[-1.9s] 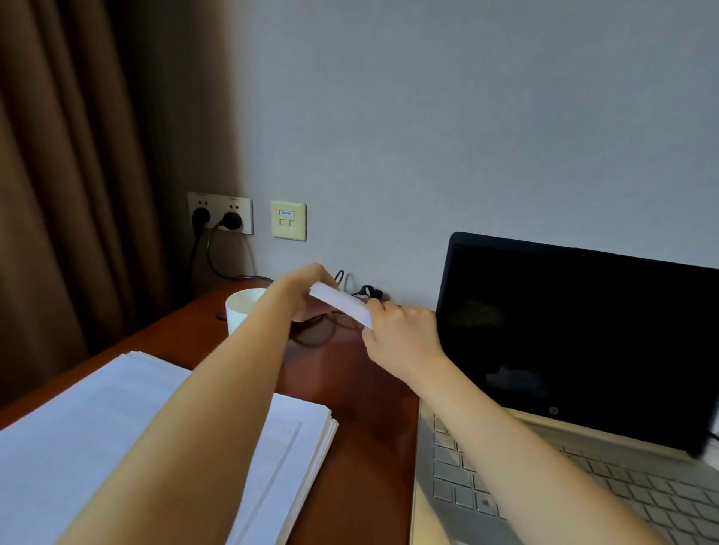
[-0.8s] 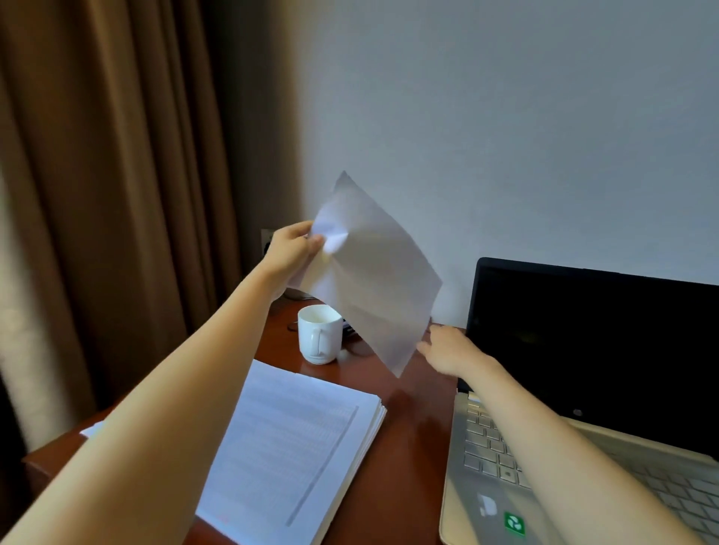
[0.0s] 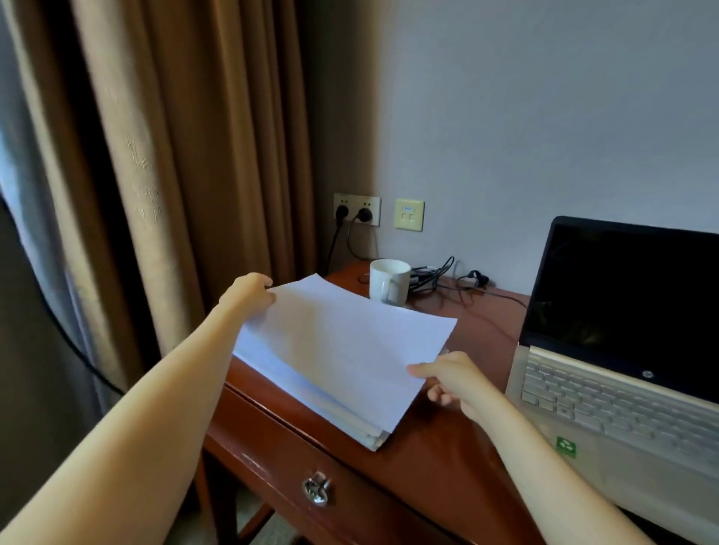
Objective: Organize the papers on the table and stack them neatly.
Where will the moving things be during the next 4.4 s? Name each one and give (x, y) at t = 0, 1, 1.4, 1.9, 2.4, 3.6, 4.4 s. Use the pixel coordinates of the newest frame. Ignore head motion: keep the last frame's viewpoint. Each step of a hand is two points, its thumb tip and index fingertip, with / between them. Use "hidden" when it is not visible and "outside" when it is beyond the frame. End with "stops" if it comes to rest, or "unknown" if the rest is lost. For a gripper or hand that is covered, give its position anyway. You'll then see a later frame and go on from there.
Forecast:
single white paper sheet: (346, 343) (362, 364) hidden hidden hidden hidden hidden
thick stack of white paper: (328, 399) (356, 373) (377, 369) (400, 278) (391, 300) (416, 254) (411, 260)
left hand: (270, 294)/(266, 280) (269, 319)/(257, 334) (296, 321)/(276, 330) (316, 257)/(313, 246) (316, 258)/(309, 249) (373, 225)/(365, 226) (370, 202)/(363, 195)
right hand: (406, 372)/(411, 368) (447, 353)/(454, 346) (448, 351)/(459, 346) (487, 276)/(492, 255) (458, 295)/(462, 281) (462, 279)/(461, 262) (447, 243)/(455, 230)

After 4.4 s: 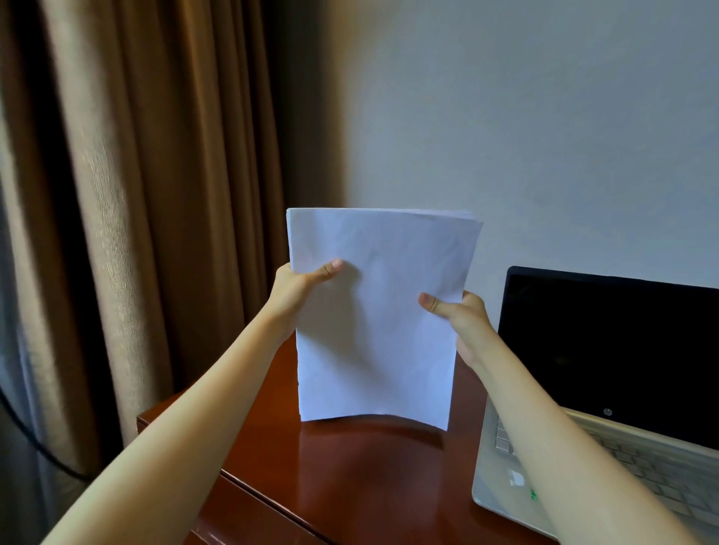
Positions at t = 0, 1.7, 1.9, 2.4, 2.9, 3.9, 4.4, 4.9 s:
thick stack of white paper: (380, 317) (330, 394) (316, 398) (315, 406) (314, 411) (314, 411) (314, 411) hidden
left hand: (340, 262)/(334, 255) (283, 405)/(271, 401) (263, 406)/(251, 406) (276, 403)/(223, 394) (310, 386)/(292, 355) (587, 414)/(562, 364) outside outside
right hand: (414, 297)/(420, 284) (375, 403)/(393, 404) (370, 406)/(381, 404) (392, 398)/(407, 386) (391, 399)/(404, 378) (618, 417)/(636, 384) outside outside

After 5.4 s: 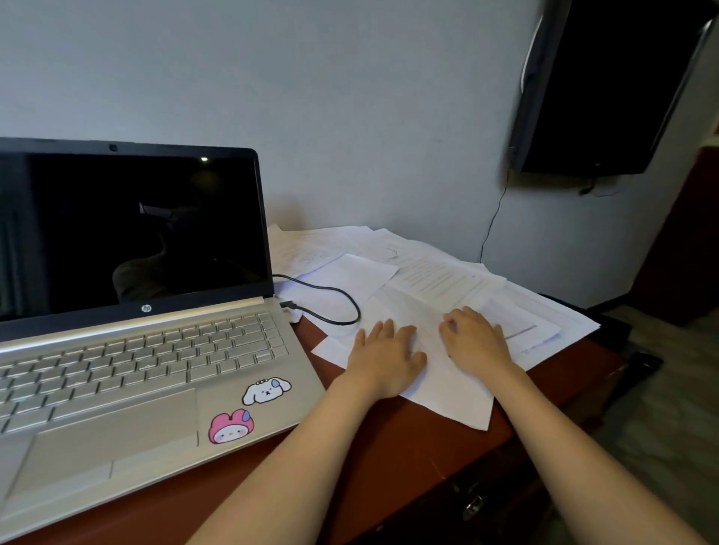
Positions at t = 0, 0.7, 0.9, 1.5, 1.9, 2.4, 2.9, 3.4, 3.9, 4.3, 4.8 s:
printed papers with round stamps: (436, 281) (436, 281) (436, 281) (440, 285) (448, 305) (445, 309) (453, 315) (439, 281) (430, 281) (423, 274) (430, 270)
bunch of printed text sheets: (433, 360) (433, 360) (433, 360) (433, 360) (433, 360) (433, 360) (433, 360) (433, 360) (456, 321) (452, 319) (452, 356)
left hand: (422, 347)/(413, 320) (425, 348)/(425, 321) (426, 344)/(423, 318) (425, 344)/(424, 319) (447, 362)/(453, 341) (445, 361)/(445, 330) (462, 374)/(453, 318) (377, 320)/(383, 314) (363, 320)/(373, 318) (359, 318)/(373, 311) (365, 313)/(387, 293)
right hand: (446, 318)/(444, 318) (449, 311)/(471, 296) (459, 288)/(489, 292) (457, 306)/(456, 310) (494, 325)/(503, 334) (538, 314)/(558, 320) (541, 318)/(549, 310) (539, 320)/(550, 319) (512, 324)/(530, 321) (510, 329)/(525, 307) (478, 377)/(465, 339)

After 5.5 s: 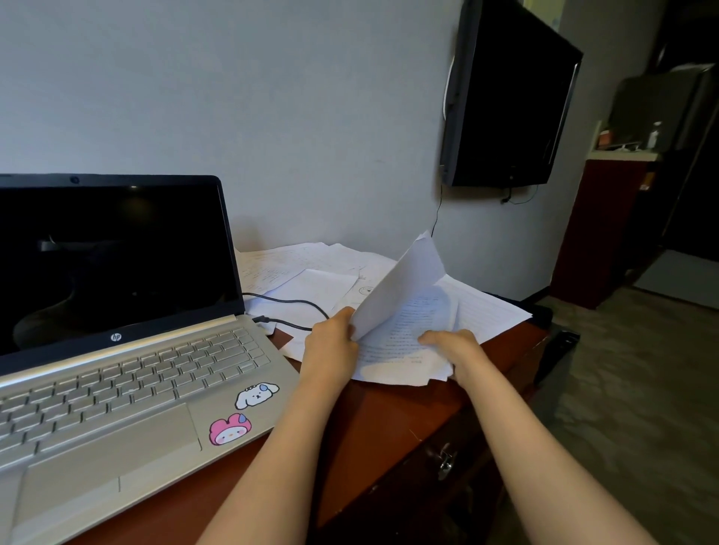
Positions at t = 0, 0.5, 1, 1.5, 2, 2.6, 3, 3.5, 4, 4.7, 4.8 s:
printed papers with round stamps: (399, 285) (374, 261) (337, 239) (409, 279) (401, 313) (384, 270) (376, 271) (405, 281) (398, 279) stops
bunch of printed text sheets: (404, 337) (454, 301) (491, 282) (440, 337) (429, 348) (385, 276) (388, 268) (426, 278) hidden hidden hidden
left hand: (339, 328)/(352, 324) (327, 324)/(336, 309) (303, 318)/(313, 288) (354, 332)/(385, 301) (344, 328)/(346, 287) (333, 301)/(329, 285) (296, 277)/(289, 262) (319, 263)/(311, 258) (317, 256)/(290, 246) (312, 308)/(307, 295) (309, 303)/(305, 290)
right hand: (418, 344)/(425, 340) (504, 323)/(497, 317) (525, 308)/(515, 299) (453, 330)/(450, 327) (440, 346)/(434, 333) (410, 321)/(410, 305) (469, 303)/(476, 290) (492, 270)/(494, 264) (480, 254)/(490, 253) (471, 299)/(467, 288) (472, 298)/(468, 287)

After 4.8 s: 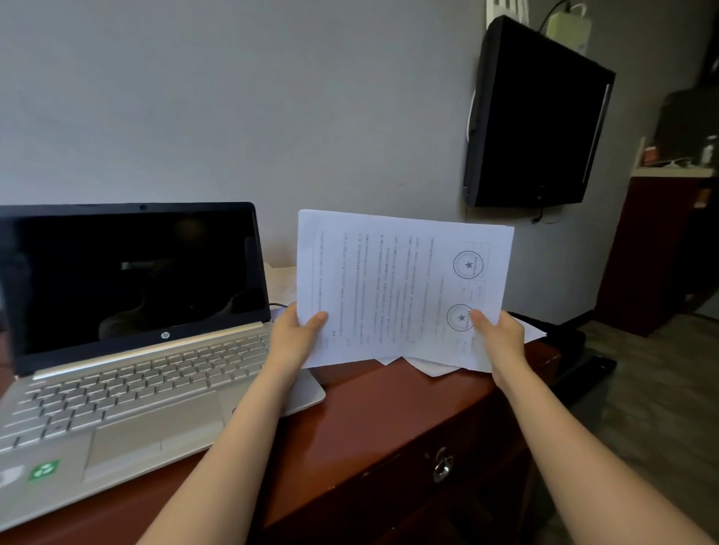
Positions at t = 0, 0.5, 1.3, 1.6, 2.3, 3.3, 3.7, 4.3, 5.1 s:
printed papers with round stamps: (402, 290) (338, 275) outside outside outside outside stops
left hand: (322, 311)/(320, 300) (217, 284)/(214, 281) outside outside unknown
right hand: (474, 312)/(472, 303) (408, 299)/(405, 293) (115, 324)/(108, 312) outside outside (92, 381)/(77, 386) (245, 350)/(259, 340) (264, 346)/(268, 348) (246, 355)/(249, 354)

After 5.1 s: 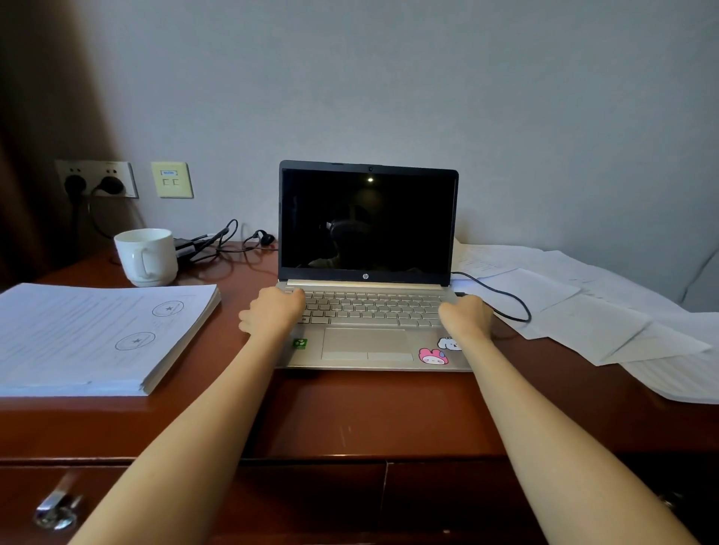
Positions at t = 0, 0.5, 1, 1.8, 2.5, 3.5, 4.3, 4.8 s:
small paper slips: (601, 328) (601, 328) (601, 328) (619, 306) (617, 315) (608, 304) (618, 309) (640, 297)
left hand: (291, 292)/(268, 299) (426, 284)/(402, 267) (540, 318)/(542, 313) (589, 340)/(583, 318) (564, 331)/(564, 309) (559, 314)/(560, 332) (538, 327)/(554, 309) (537, 326)/(551, 303)
right hand: (446, 311)/(448, 312) (496, 304)/(496, 300) (591, 338)/(602, 328) (607, 327)/(608, 331) (603, 350)/(652, 343) (666, 345)/(684, 343) (646, 334)/(648, 323) (644, 328)/(655, 317)

